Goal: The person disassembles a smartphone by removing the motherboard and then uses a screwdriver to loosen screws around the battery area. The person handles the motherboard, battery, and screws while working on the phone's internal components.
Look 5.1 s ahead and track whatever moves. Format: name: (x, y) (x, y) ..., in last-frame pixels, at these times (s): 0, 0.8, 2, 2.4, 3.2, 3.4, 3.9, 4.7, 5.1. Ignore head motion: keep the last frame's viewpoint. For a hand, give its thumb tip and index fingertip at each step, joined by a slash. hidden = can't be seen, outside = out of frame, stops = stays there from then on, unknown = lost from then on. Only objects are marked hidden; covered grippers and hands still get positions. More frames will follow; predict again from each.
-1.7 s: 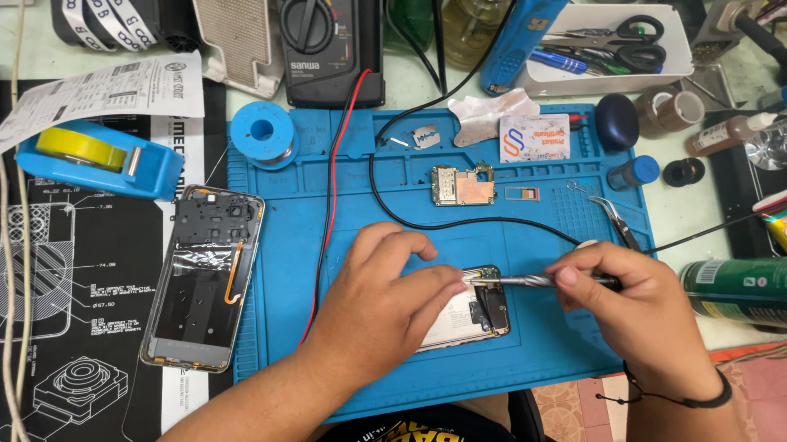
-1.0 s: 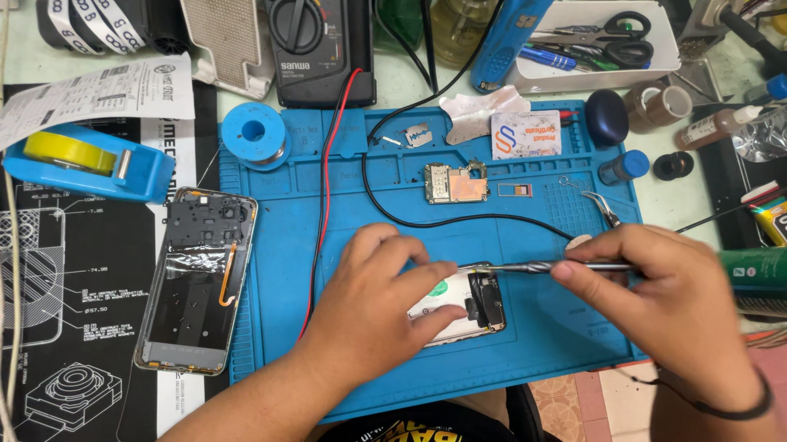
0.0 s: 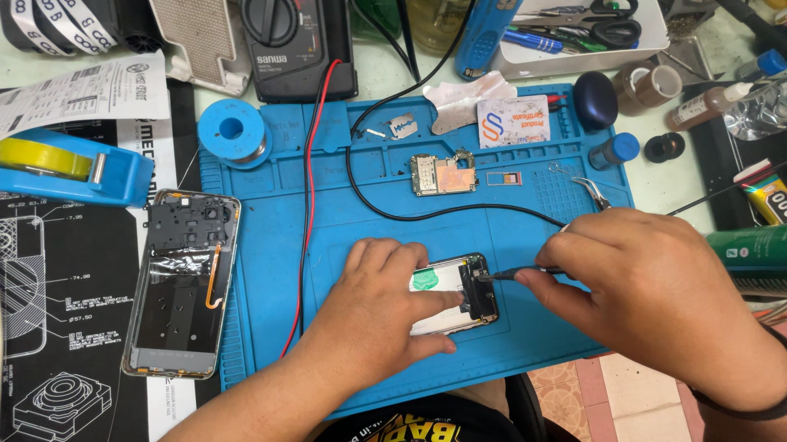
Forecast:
silver precision screwdriver: (539, 270) (494, 272) (511, 271) (541, 260) (545, 260) (549, 255) (540, 254) (501, 259) (506, 256)
left hand: (447, 356)/(457, 303) (438, 353)/(448, 302) (443, 353)/(451, 301) (441, 289)/(440, 265) (453, 311)/(448, 261) (460, 362)/(465, 301) (453, 358)/(463, 305) (449, 361)/(459, 307) (447, 356)/(453, 306)
right hand: (529, 283)/(562, 275) (506, 295)/(529, 279) (530, 296)/(525, 276) (558, 267)/(554, 249) (560, 268)/(569, 252) (562, 260)/(585, 257) (552, 257)/(576, 252) (559, 280)/(543, 265) (528, 274)/(517, 249)

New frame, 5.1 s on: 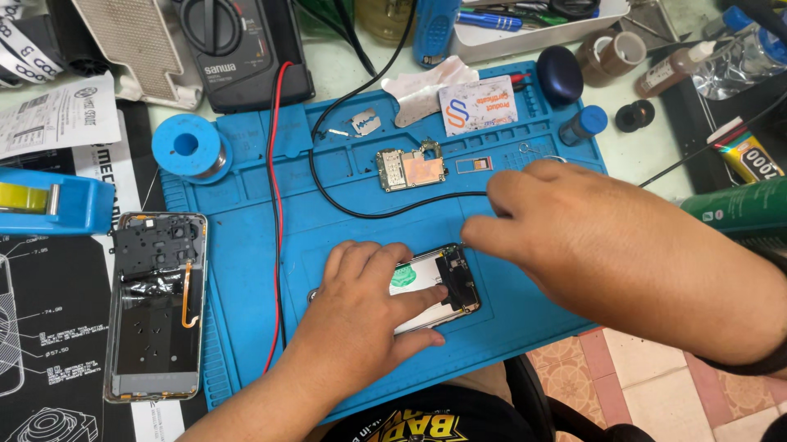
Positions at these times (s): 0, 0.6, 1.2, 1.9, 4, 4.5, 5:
silver precision screwdriver: (487, 243) (496, 238) (512, 231) (537, 243) (499, 264) (487, 260) (478, 262)
left hand: (439, 347)/(441, 297) (446, 349)/(450, 294) (446, 347)/(450, 295) (443, 281)/(437, 259) unknown
right hand: (508, 258)/(494, 234) (529, 245)/(486, 219) (518, 253)/(497, 204) (557, 243)/(552, 232) (513, 280)/(558, 275) (521, 277)/(533, 266) (521, 280)/(509, 265)

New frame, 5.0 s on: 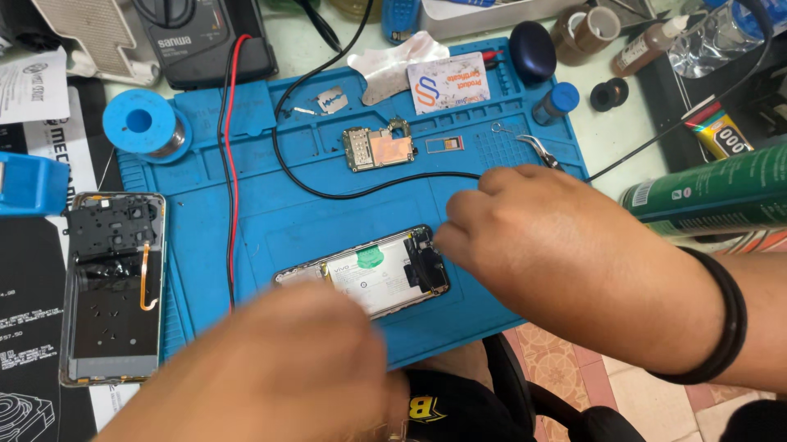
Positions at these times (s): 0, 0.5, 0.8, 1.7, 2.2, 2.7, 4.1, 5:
silver precision screwdriver: (451, 245) (443, 247) (452, 247) (454, 247) (535, 230) (508, 241) (451, 268) (492, 261)
left hand: (417, 435)/(414, 377) (407, 309)/(407, 278) (413, 310)/(413, 279) (419, 307)/(418, 276) (423, 288)/(416, 251) (413, 263)/(415, 238) (423, 309)/(416, 265) (425, 309)/(420, 263)
right hand: (494, 262)/(482, 247) (486, 260)/(486, 239) (494, 264)/(470, 230) (506, 269)/(479, 240) (555, 243)/(555, 217) (522, 249)/(525, 230) (518, 287)/(497, 271) (520, 287)/(497, 234)

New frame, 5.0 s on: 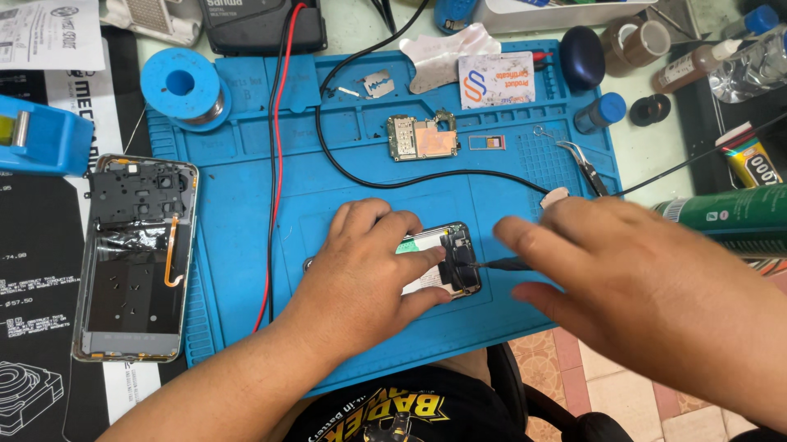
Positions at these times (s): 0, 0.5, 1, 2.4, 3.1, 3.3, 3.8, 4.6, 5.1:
silver precision screwdriver: (514, 264) (499, 266) (505, 266) (518, 244) (559, 282) (552, 291) (528, 297) (535, 297) (550, 291)
left hand: (441, 305)/(439, 259) (441, 305)/(438, 259) (438, 305)/(436, 259) (440, 258)/(445, 238) (453, 326)/(459, 274) (449, 326)/(460, 277) (449, 326)/(458, 279) (443, 328)/(460, 278) (443, 330)/(458, 280)
right hand: (539, 292)/(522, 237) (538, 299)/(514, 252) (552, 290)/(523, 266) (538, 228)/(526, 239) (584, 300)/(579, 275) (574, 308)/(574, 285) (546, 324)/(581, 312) (586, 331)/(569, 301) (582, 324)/(600, 305)

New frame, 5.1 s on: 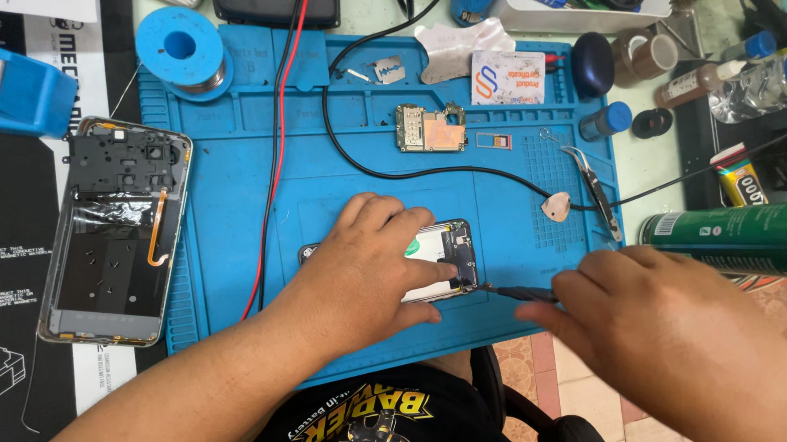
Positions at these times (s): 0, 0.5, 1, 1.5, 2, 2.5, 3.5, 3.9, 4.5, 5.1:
silver precision screwdriver: (539, 295) (502, 293) (517, 296) (531, 277) (546, 288) (542, 295) (492, 296) (545, 298) (521, 262) (538, 253)
left hand: (432, 327)/(450, 278) (428, 327)/(446, 275) (422, 326)/(442, 276) (433, 300)/(438, 256) (426, 300)/(427, 263) (426, 301)/(427, 264) (429, 301)/(429, 263) (434, 299)/(437, 260) (446, 268)/(442, 249) (452, 276)/(459, 228)
right hand: (568, 329)/(586, 311) (550, 327)/(530, 286) (554, 321)/(544, 296) (547, 278)/(554, 270) (556, 294)/(571, 282) (554, 306)/(573, 296) (553, 333)/(526, 305) (585, 323)/(575, 301) (552, 256)/(537, 255) (565, 252)/(558, 247)

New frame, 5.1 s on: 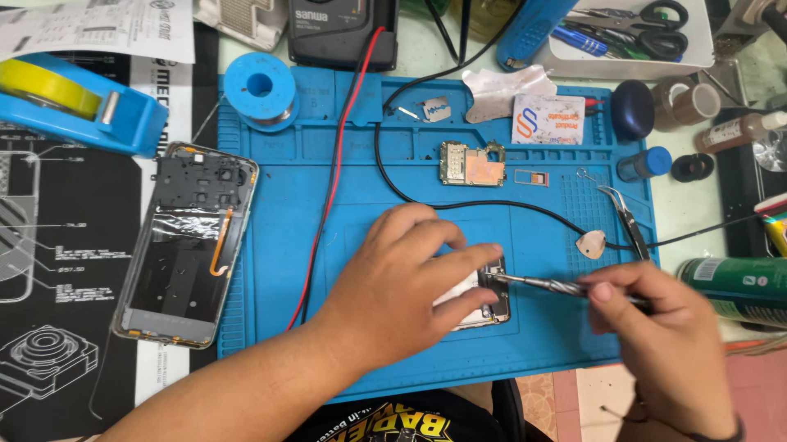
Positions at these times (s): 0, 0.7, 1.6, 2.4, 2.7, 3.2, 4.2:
silver precision screwdriver: (568, 289) (565, 334) (545, 329) (558, 329) (549, 328) (543, 331) (540, 321)
left hand: (482, 306)/(492, 259) (466, 338)/(471, 300) (472, 336)/(480, 297) (472, 338)/(479, 300) (473, 338)/(480, 299) (469, 336)/(475, 298) (455, 341)/(463, 298)
right hand: (597, 290)/(589, 284) (576, 348)/(590, 332) (562, 360)/(581, 339) (593, 355)/(554, 304) (580, 368)/(548, 310) (592, 366)/(567, 331) (561, 314)/(562, 325)

